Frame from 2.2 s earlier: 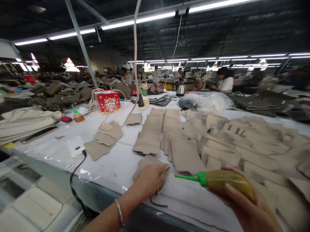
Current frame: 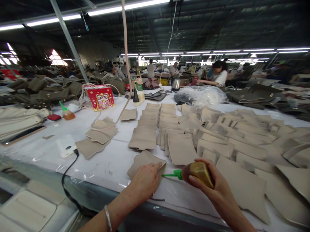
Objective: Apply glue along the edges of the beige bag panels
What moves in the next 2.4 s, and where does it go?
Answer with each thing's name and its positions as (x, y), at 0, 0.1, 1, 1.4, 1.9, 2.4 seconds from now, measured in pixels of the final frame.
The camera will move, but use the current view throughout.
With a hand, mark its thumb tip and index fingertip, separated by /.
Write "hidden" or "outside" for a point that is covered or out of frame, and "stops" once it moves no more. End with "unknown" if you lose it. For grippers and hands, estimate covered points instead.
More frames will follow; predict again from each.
amber glue bottle with green nozzle: (196, 174) (193, 185) (194, 185) (197, 180) (195, 189) (196, 182)
right hand: (190, 177)/(195, 164) (189, 182)/(193, 167) (189, 188)/(194, 172) (192, 183)/(197, 168) stops

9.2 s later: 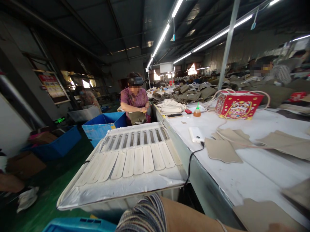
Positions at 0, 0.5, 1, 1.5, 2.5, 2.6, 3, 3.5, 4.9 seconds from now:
beige bag panel: (266, 218) (269, 231) outside outside outside outside outside outside outside

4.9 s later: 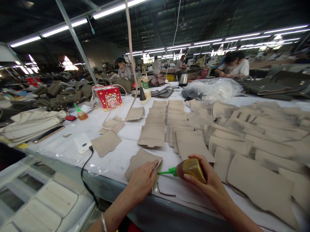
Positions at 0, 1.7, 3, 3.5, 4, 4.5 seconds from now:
amber glue bottle with green nozzle: (190, 171) (208, 163) hidden hidden (208, 162) (243, 166)
beige bag panel: (143, 166) (140, 170) (134, 116) stops
beige bag panel: (106, 142) (106, 142) (106, 142) (106, 143) (128, 157) (158, 177)
left hand: (154, 170)/(159, 162) (135, 157)/(130, 163) (130, 117)/(131, 119) (129, 134)/(126, 133) (108, 142)/(113, 141) (142, 175)/(154, 179)
right hand: (185, 176)/(188, 161) (214, 157)/(201, 152) unknown

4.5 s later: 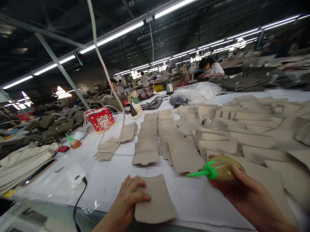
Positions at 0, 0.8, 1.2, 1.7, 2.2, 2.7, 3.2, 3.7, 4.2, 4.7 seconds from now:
amber glue bottle with green nozzle: (223, 170) (207, 179) (194, 175) (182, 177) (185, 171) (186, 178) (185, 188) (184, 198) (186, 191) (188, 178)
beige bag panel: (154, 198) (144, 185) stops
left hand: (135, 201)/(149, 202) (158, 194)/(157, 184) (149, 187)/(159, 172) (151, 187)/(160, 173) (154, 186)/(159, 174) stops
right hand: (230, 163)/(219, 157) (205, 177)/(206, 164) (188, 177)/(192, 161) (178, 177)/(178, 162) (180, 174)/(183, 160) (180, 180)/(183, 165) (181, 190)/(183, 173) (181, 197)/(182, 178) (182, 193)/(183, 175) (184, 184)/(186, 168)

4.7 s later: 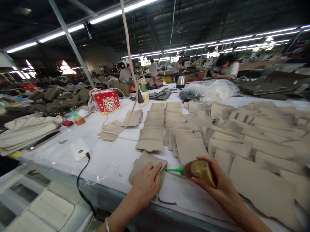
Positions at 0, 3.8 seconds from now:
beige bag panel: (148, 168) (130, 119)
left hand: (158, 173)/(163, 164) (108, 136)/(108, 139)

